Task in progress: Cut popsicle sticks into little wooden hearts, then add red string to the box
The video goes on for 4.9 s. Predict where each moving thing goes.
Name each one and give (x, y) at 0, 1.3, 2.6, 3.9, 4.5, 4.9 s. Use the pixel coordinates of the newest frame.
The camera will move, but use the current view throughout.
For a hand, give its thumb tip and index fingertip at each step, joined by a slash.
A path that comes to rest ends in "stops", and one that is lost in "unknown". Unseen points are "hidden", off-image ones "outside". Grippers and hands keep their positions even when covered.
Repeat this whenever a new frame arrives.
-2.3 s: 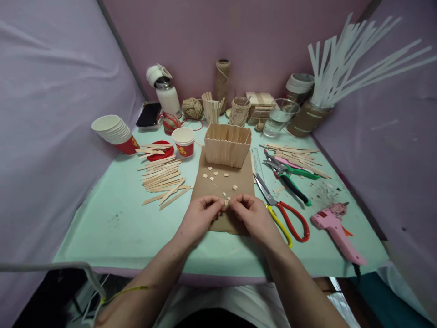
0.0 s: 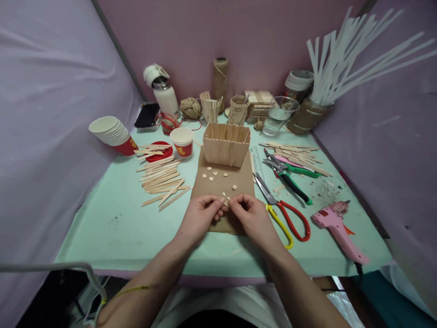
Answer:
small wooden heart: (227, 202) (226, 202) (231, 197) (239, 184) (223, 159) (221, 166)
left hand: (227, 197)/(228, 206) (228, 201)/(229, 208) (226, 201)/(231, 199) (206, 178)/(207, 193) (220, 159)/(220, 163) (221, 164)/(220, 167)
right hand: (229, 201)/(231, 208) (228, 199)/(230, 207) (232, 198)/(233, 205) (241, 185)/(241, 190) (225, 159)/(225, 165) (223, 165)/(223, 170)

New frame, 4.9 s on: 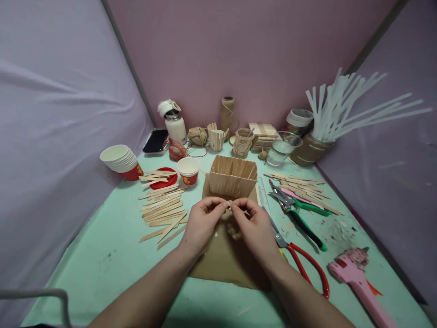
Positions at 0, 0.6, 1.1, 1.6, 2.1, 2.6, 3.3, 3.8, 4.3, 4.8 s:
small wooden heart: (229, 204) (231, 205) (230, 206) (227, 203) (231, 208) (231, 209) (234, 216) (235, 222) stops
left hand: (229, 203)/(228, 204) (230, 205)/(230, 208) (230, 205)/(229, 211) (226, 203)/(225, 207) (228, 209)/(229, 213) (229, 207)/(229, 212) (234, 212)/(233, 218) (240, 220)/(237, 227) (239, 221)/(237, 228) (237, 222)/(238, 229)
right hand: (231, 204)/(231, 208) (233, 204)/(232, 208) (231, 208)/(231, 206) (256, 208)/(252, 211) (235, 207)/(234, 212) (233, 208)/(234, 215) (236, 214)/(236, 222) (237, 220)/(238, 229) stops

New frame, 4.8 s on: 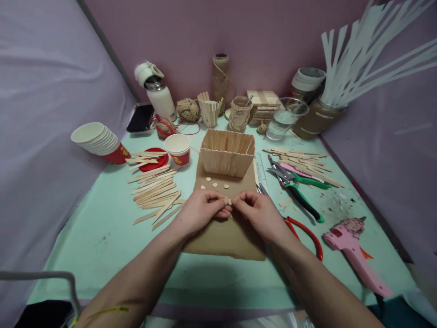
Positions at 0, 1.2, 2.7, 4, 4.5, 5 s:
small wooden heart: (229, 201) (231, 200) (231, 200) (233, 190) (234, 194) (235, 197)
left hand: (231, 201)/(232, 207) (233, 199)/(231, 205) (235, 200)/(233, 205) (230, 193)/(228, 193) (228, 194)/(230, 196) (231, 196)/(233, 194)
right hand: (232, 200)/(234, 209) (233, 199)/(235, 207) (234, 199)/(234, 207) (238, 196)/(236, 194) (240, 197)/(240, 201) (241, 200)/(237, 203)

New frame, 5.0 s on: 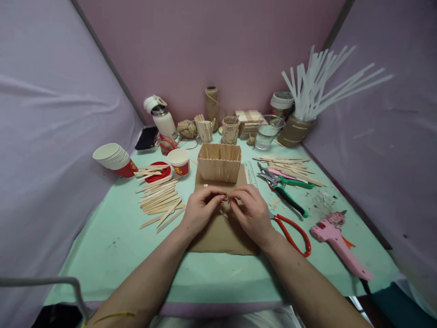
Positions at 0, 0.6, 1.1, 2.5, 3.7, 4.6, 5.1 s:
right hand: (232, 198)/(228, 200) (239, 189)/(242, 187) (233, 194)/(236, 192) (235, 195)/(234, 192) (232, 197)/(233, 198) (230, 200)/(228, 192) (233, 197)/(232, 190)

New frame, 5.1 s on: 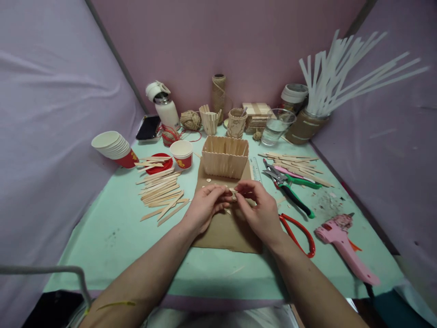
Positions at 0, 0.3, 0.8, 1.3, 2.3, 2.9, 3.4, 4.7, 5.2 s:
left hand: (229, 184)/(229, 191) (231, 187)/(230, 193) (236, 192)/(233, 198) (233, 191)/(232, 198) (232, 190)/(233, 191) (233, 191)/(228, 188) (233, 192)/(229, 190) (235, 193)/(234, 196) (233, 195)/(231, 200)
right hand: (238, 194)/(237, 186) (235, 197)/(231, 192) (239, 191)/(235, 191) (238, 193)/(238, 198) (240, 190)/(239, 197) (240, 189)/(235, 195) (236, 196)/(233, 198) (235, 195)/(234, 201) (233, 197)/(232, 203)

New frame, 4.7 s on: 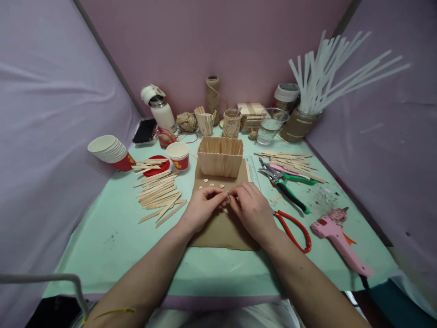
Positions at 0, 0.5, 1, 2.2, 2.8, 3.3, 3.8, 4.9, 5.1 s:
small wooden heart: (228, 195) (226, 195) (225, 194) (217, 191) (223, 193) stops
left hand: (231, 192)/(230, 195) (229, 194)/(227, 200) (226, 194)/(225, 199) (216, 188)/(216, 191) (217, 183)/(221, 184) (214, 183)/(218, 182) (230, 204)/(231, 212) (235, 213)/(235, 217) (235, 212)/(235, 218)
right hand: (231, 194)/(230, 199) (229, 196)/(229, 202) (230, 197)/(231, 201) (220, 280)/(214, 273) (218, 284)/(222, 273) (231, 235)/(225, 234) (258, 169)/(257, 165) (253, 165)/(253, 162) (248, 169)/(249, 163)

